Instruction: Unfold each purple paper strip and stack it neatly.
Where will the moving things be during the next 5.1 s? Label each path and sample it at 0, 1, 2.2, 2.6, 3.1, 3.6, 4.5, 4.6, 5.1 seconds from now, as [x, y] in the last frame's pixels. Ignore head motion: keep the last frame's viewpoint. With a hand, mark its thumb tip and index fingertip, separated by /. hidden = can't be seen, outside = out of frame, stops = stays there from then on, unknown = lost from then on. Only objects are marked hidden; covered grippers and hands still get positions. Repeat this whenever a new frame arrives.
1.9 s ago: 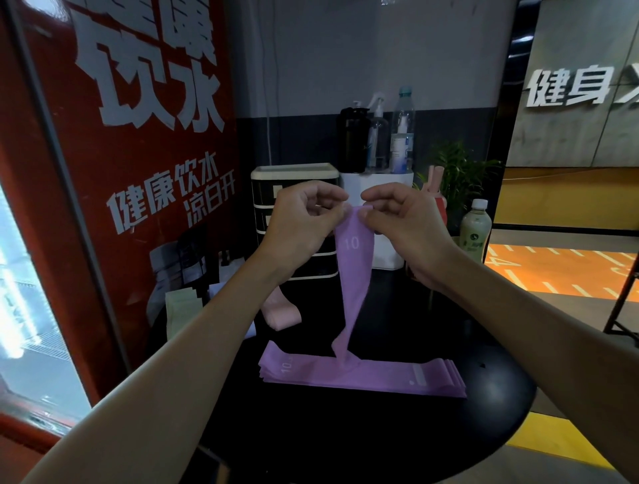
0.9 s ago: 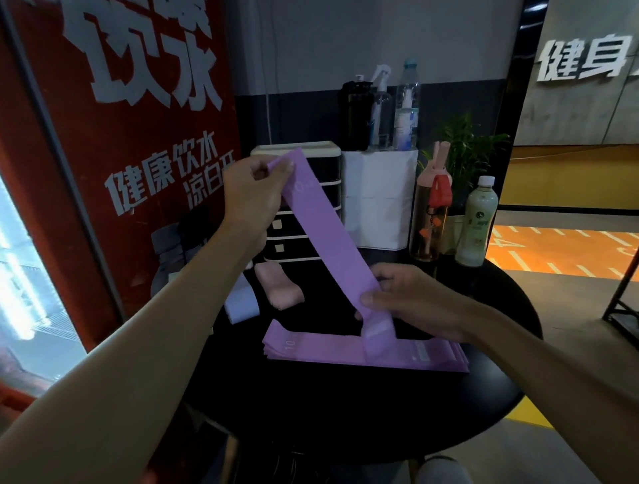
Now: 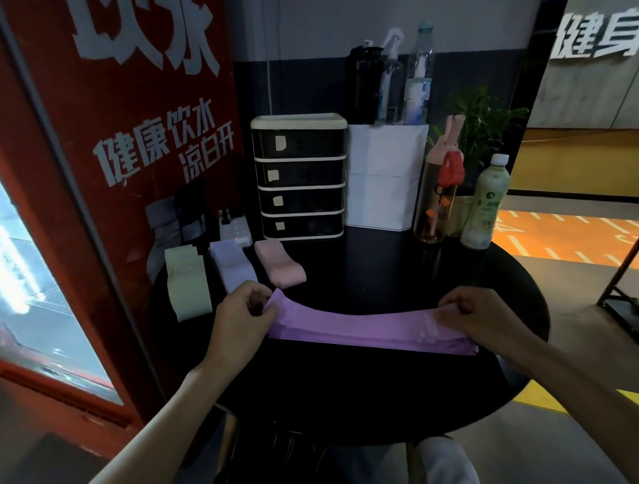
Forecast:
stack of purple strips: [364, 341] [368, 333] [367, 323] [370, 336] [366, 334] [379, 296] [367, 226] [367, 222] [370, 209]
left hand: [273, 306]/[274, 301] [290, 321]/[288, 314] [290, 316]/[282, 322] [291, 311]/[277, 328] [318, 285]/[301, 291] [353, 224]/[348, 217] [351, 223]/[369, 232] [340, 224]/[367, 243] [316, 231]/[347, 250]
right hand: [435, 318]/[437, 315] [433, 331]/[440, 335] [446, 322]/[439, 319] [446, 324]/[441, 329] [417, 313]/[414, 295] [355, 238]/[349, 237] [371, 144]/[362, 159] [371, 138]/[367, 156] [392, 149]/[389, 168]

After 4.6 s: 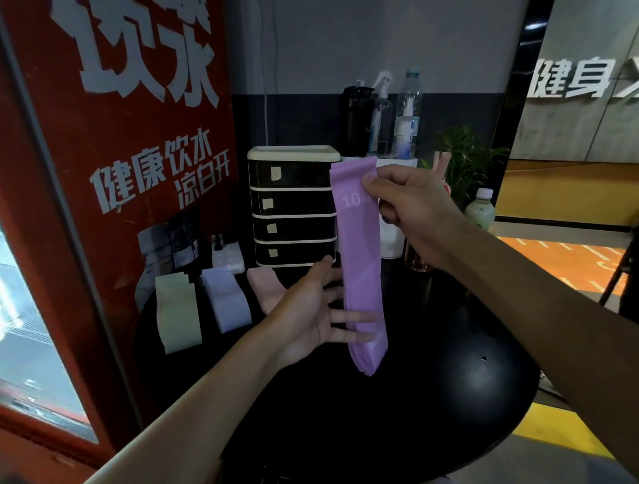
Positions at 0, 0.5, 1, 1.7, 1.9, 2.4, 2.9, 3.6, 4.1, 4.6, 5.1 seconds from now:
stack of purple strips: [361, 265] [364, 251] [371, 357] [355, 358] [356, 359] [353, 359] [353, 361] [349, 353] [350, 340] [351, 363] [348, 362]
left hand: [333, 258]/[360, 276] [310, 263]/[341, 282] [326, 326]/[336, 336] [333, 311]/[335, 305] [335, 312]/[337, 307] [332, 326]/[334, 322] [342, 334]/[333, 332] [332, 323]/[337, 308] [319, 340]/[326, 298] [329, 359]/[334, 346] [326, 366]/[333, 341]
right hand: [364, 179]/[361, 196] [384, 189]/[382, 207] [372, 296]/[378, 307] [352, 318]/[353, 333] [359, 336]/[366, 338] [366, 364]/[382, 382] [357, 368]/[375, 368] [355, 372]/[368, 361] [377, 356]/[370, 346] [379, 375]/[367, 345] [371, 366]/[367, 347]

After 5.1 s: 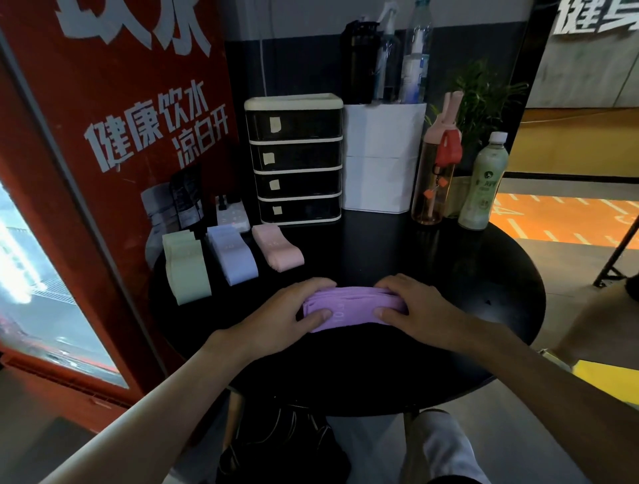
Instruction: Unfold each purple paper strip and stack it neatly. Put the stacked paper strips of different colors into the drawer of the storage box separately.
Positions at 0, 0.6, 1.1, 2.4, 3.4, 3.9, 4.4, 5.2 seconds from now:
stack of purple strips: [352, 306] [352, 305] [330, 241] [316, 246] stops
four-drawer storage box: [296, 161] [296, 161] [296, 161] [296, 161] [297, 156] [306, 119] [401, 167] [421, 192]
left hand: [331, 311]/[338, 288] [326, 306]/[323, 300] [318, 212]/[308, 191] [312, 221]/[305, 213] [275, 167]/[252, 127] [278, 131]/[248, 79] [359, 177]/[334, 113] [377, 203]/[353, 150]
right hand: [375, 311]/[371, 294] [382, 310]/[375, 298] [345, 259]/[346, 260] [326, 232]/[334, 230] [318, 158]/[336, 132] [336, 119]/[364, 84] [443, 160]/[478, 118] [460, 205]/[499, 161]

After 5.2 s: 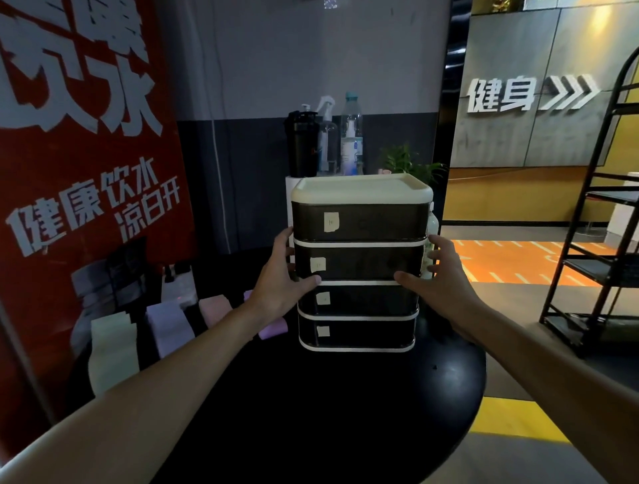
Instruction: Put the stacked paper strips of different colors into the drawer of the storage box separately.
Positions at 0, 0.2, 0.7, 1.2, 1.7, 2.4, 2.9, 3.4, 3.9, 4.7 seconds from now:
stack of purple strips: [270, 321] [270, 321] [266, 314] [270, 317] [268, 313] [260, 316] [341, 390] [343, 389] [349, 405] [345, 406]
left hand: [319, 277]/[294, 227] [299, 285]/[287, 251] [259, 293]/[258, 283] [271, 306]/[267, 283] [267, 302]/[270, 284] [256, 300]/[257, 277] [317, 389]/[322, 362] [313, 387]/[317, 378] [321, 391]/[310, 362] [323, 258]/[296, 217]
right hand: [394, 276]/[423, 235] [379, 286]/[400, 259] [265, 339]/[272, 327] [269, 330]/[278, 323] [277, 331]/[290, 314] [262, 345]/[280, 322] [364, 398]/[366, 384] [364, 394]/[369, 389] [369, 397]/[373, 393] [388, 262]/[409, 227]

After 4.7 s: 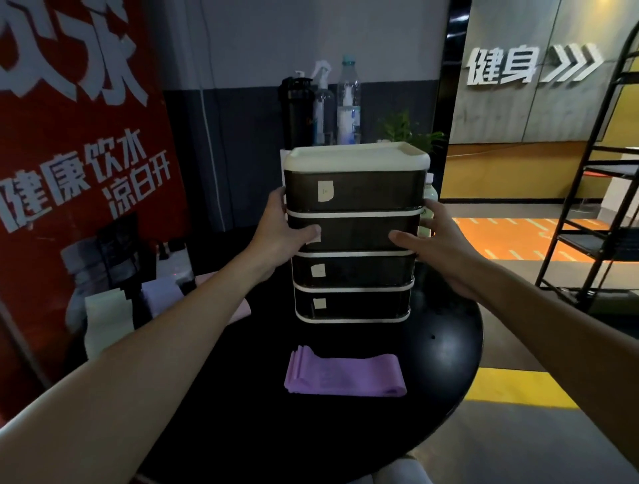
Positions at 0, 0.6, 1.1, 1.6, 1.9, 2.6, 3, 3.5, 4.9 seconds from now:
stack of purple strips: [345, 374] [345, 374] [345, 374] [345, 374] [345, 374] [345, 373] [344, 374] [346, 381] [331, 182]
four-drawer storage box: [354, 234] [325, 233] stops
dark translucent drawer: [354, 192] [324, 191] [326, 197] [330, 203] stops
left hand: [321, 229]/[292, 187] [286, 222]/[281, 195] [281, 227]/[262, 199] [279, 247]/[255, 213] [301, 319]/[288, 297] [314, 371]/[312, 361] [310, 375]/[308, 353] [312, 383]/[313, 373] [289, 193]/[295, 182]
right hand: [388, 231]/[409, 197] [361, 209]/[382, 187] [372, 214]/[395, 195] [382, 227]/[405, 204] [374, 303]/[392, 281] [366, 385]/[374, 373] [368, 381]/[376, 364] [375, 385]/[370, 357] [355, 189]/[357, 177]

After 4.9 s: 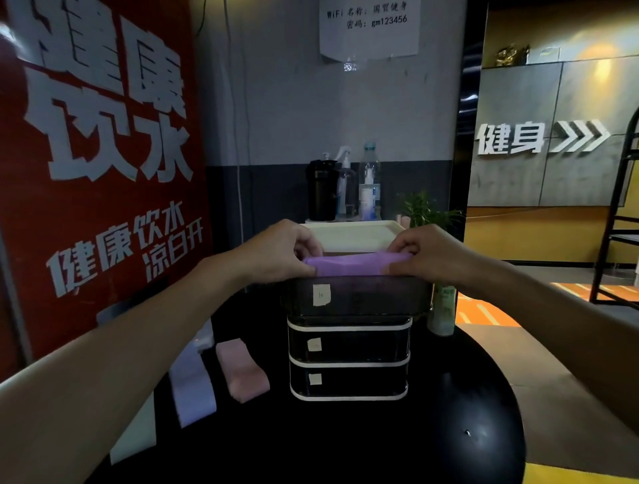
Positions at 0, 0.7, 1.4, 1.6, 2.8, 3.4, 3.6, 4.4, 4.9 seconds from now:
stack of purple strips: [356, 264] [351, 271] [348, 278] [348, 278] hidden hidden hidden hidden hidden
dark translucent drawer: [356, 293] [356, 293] [354, 285] [353, 283] [351, 275] stops
left hand: [317, 274]/[323, 264] [328, 270]/[323, 258] [336, 277]/[327, 233] [337, 273]/[329, 235] [334, 276]/[326, 237] [336, 270]/[326, 239] [333, 273]/[324, 236] [314, 321]/[305, 296] [239, 345]/[240, 330]
right hand: [379, 271]/[381, 259] [375, 277]/[372, 228] [371, 273]/[381, 236] [369, 269]/[378, 240] [364, 269]/[380, 239] [365, 264]/[383, 242] [364, 273]/[382, 238] [376, 332]/[398, 298] [269, 395]/[275, 380]

